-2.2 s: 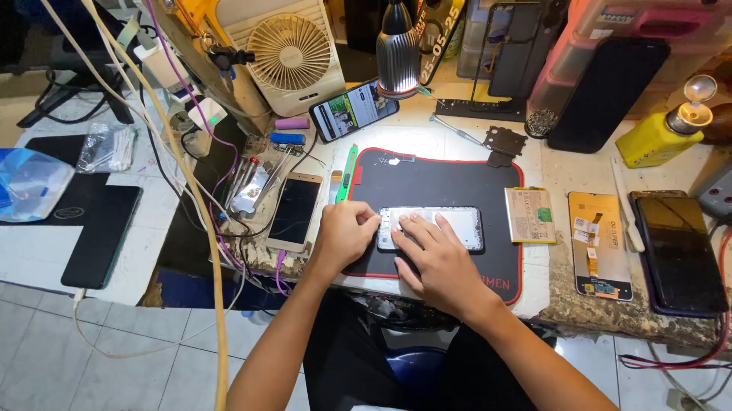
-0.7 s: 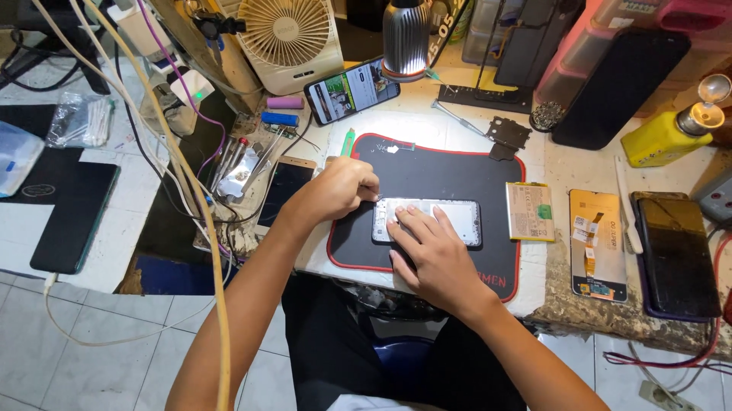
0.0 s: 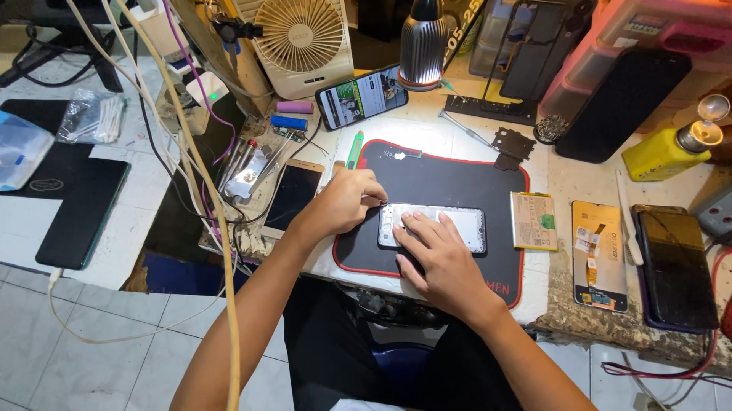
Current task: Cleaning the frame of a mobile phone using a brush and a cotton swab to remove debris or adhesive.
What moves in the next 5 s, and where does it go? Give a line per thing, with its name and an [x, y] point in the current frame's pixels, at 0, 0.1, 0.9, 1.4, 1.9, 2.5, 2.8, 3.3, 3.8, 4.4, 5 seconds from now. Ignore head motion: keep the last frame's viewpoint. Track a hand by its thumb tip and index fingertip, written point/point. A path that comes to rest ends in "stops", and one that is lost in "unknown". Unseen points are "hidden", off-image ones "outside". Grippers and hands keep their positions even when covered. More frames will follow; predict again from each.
thin metal scraping tool: [375, 200] [375, 200] hidden hidden hidden [366, 226] [366, 226] [366, 224] [369, 221] [374, 218] hidden
left hand: [379, 200]/[385, 204] [380, 198]/[383, 205] [380, 192]/[379, 204] [384, 196]/[385, 202] [377, 218]/[384, 218] [378, 223]/[388, 218] [377, 223]/[387, 220] [378, 221]/[387, 216] [382, 217]/[391, 214] [386, 220]/[388, 216] [379, 224]/[383, 226]
right hand: [397, 257]/[392, 232] [397, 257]/[393, 233] [398, 256]/[393, 231] [400, 256]/[393, 231] [428, 248]/[414, 244] [416, 250]/[406, 232] stops

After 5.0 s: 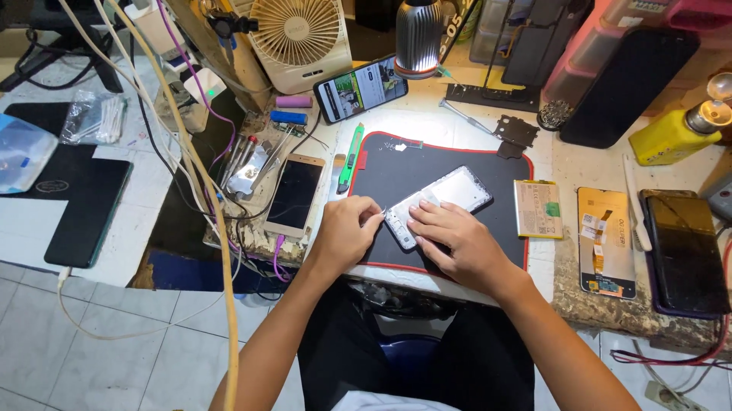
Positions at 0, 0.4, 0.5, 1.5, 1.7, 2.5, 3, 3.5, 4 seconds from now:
left hand: [379, 216]/[383, 217] [378, 214]/[381, 215] [384, 210]/[388, 212] [384, 213]/[386, 213] [387, 209]/[388, 208] [398, 204]/[397, 203] [402, 202]/[401, 200] [419, 192]/[418, 190] [434, 180]/[431, 179]

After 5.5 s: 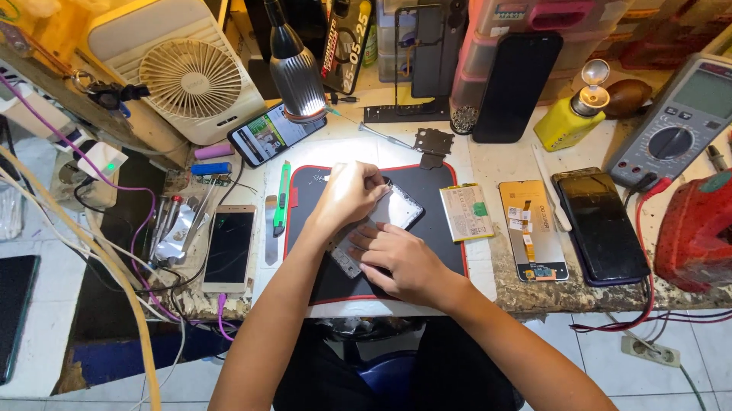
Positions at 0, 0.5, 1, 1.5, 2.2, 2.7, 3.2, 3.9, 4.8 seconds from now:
left hand: [384, 190]/[383, 191] [385, 186]/[386, 187] [385, 190]/[385, 191] [356, 219]/[352, 221] [387, 190]/[382, 194] [386, 182]/[384, 185] [395, 193]/[391, 196] [392, 191]/[394, 191] [392, 190]/[397, 191]

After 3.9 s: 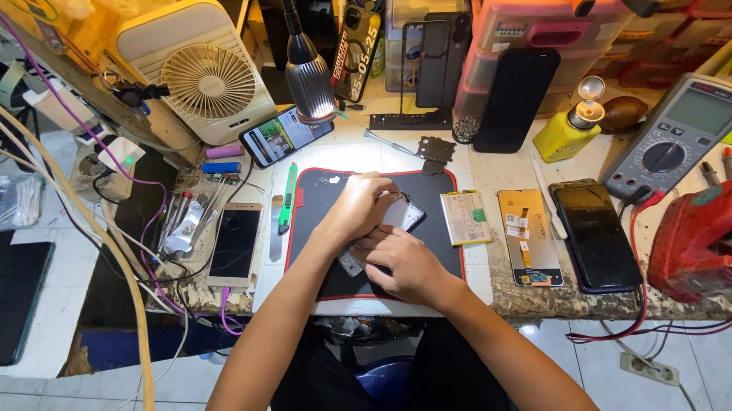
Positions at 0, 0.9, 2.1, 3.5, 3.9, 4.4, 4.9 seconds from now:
thin metal scraping tool: [391, 194] [392, 194] [383, 190] [392, 196] [391, 196] [384, 189] [373, 198]
left hand: [394, 195]/[396, 195] [394, 194]/[399, 195] [385, 194]/[387, 193] [393, 198]/[396, 198] [393, 198]/[397, 197] [388, 192]/[390, 191] [377, 201]/[377, 199]

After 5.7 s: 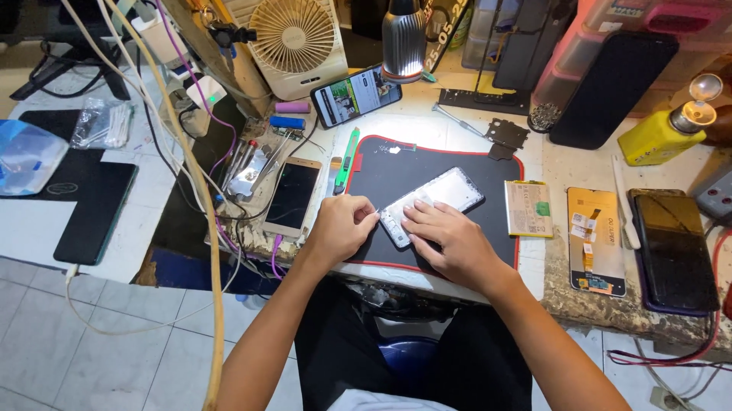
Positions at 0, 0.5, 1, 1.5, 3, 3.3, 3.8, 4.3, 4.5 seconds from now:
silver phone frame with black rim: [430, 207] [431, 208] [436, 203] [434, 226] [421, 231] stops
thin metal scraping tool: [387, 222] [355, 259] [345, 235] [375, 228] [393, 187] [395, 185] [398, 182] [408, 182] [411, 182]
left hand: [375, 214]/[376, 218] [371, 227]/[376, 231] [358, 211]/[362, 211] [390, 206]/[399, 201] [399, 186]/[404, 183] [398, 195]/[403, 198] [398, 178]/[401, 183] [409, 180]/[406, 183] [400, 180]/[397, 183]
right hand: [408, 239]/[401, 224] [406, 242]/[392, 223] [400, 220]/[406, 189] [405, 212]/[428, 191] [415, 217]/[424, 196] stops

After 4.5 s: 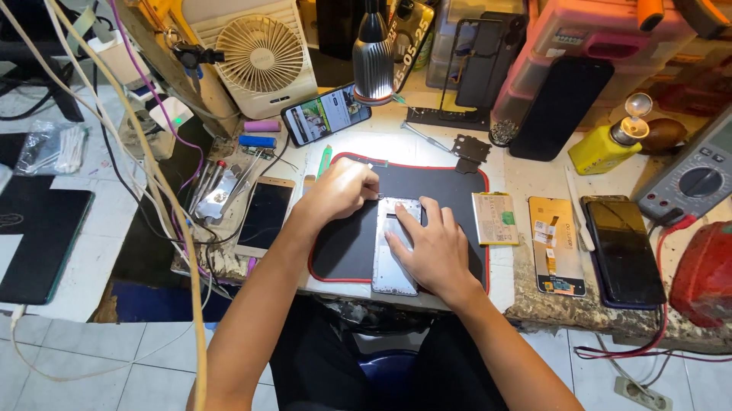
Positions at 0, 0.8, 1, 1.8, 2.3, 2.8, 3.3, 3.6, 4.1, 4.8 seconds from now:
thin metal scraping tool: [384, 198] [395, 196] [389, 191] [380, 194] [384, 193] [385, 194] [396, 192] [384, 194] [358, 237] hidden
left hand: [373, 196]/[370, 200] [391, 197]/[389, 199] [389, 193]/[384, 195] [381, 197]/[377, 198] [385, 197]/[382, 198] [387, 197]/[384, 197] [403, 198]/[397, 197] [387, 197]/[384, 199] [379, 219]/[376, 226] [352, 249]/[346, 262]
right hand: [390, 232]/[398, 211] [389, 233]/[397, 213] [390, 231]/[396, 210] [389, 232]/[395, 211] [389, 232]/[396, 212] [390, 233]/[396, 212] [389, 233]/[398, 214] [390, 233]/[397, 213] [369, 246]/[397, 213] [411, 260]/[382, 240]

